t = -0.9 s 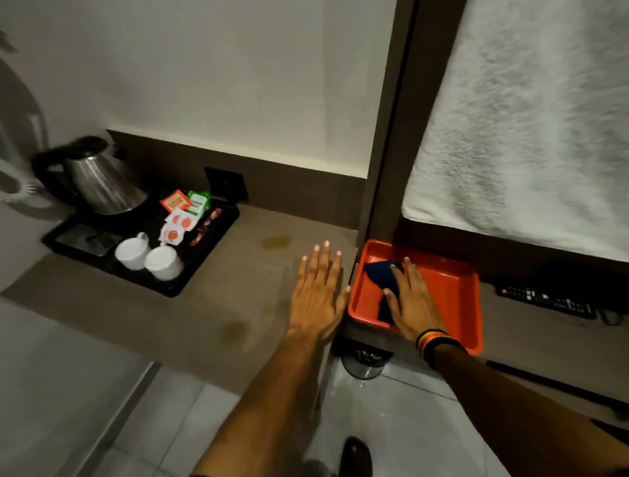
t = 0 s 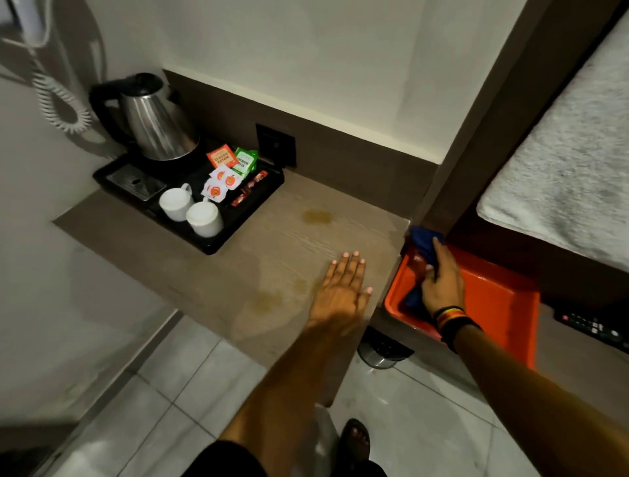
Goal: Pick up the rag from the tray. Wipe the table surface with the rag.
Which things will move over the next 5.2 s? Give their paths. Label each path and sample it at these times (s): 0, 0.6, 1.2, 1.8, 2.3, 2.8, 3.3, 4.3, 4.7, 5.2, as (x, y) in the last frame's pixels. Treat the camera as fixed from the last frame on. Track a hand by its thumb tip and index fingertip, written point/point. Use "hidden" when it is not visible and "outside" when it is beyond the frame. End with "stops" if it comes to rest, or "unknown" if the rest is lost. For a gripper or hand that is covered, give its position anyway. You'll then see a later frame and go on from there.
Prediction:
dark blue rag: (421, 269) (326, 311) (309, 297) (291, 294) (289, 304) (309, 290) (307, 260) (317, 247) (322, 284) (299, 311)
left hand: (369, 286)/(361, 257) (230, 288)/(219, 263) (224, 289)/(216, 263) (227, 288)/(217, 263) (227, 288)/(218, 263) (242, 276)/(240, 251) (242, 279)/(242, 257) (242, 277)/(242, 255) (240, 278)/(240, 256) (222, 286)/(221, 261)
right hand: (432, 270)/(438, 242) (319, 299)/(330, 275) (302, 283)/(296, 263) (279, 274)/(274, 260) (278, 288)/(274, 267) (298, 273)/(296, 252) (299, 247)/(294, 229) (309, 232)/(308, 217) (313, 270)/(307, 254) (288, 298)/(281, 280)

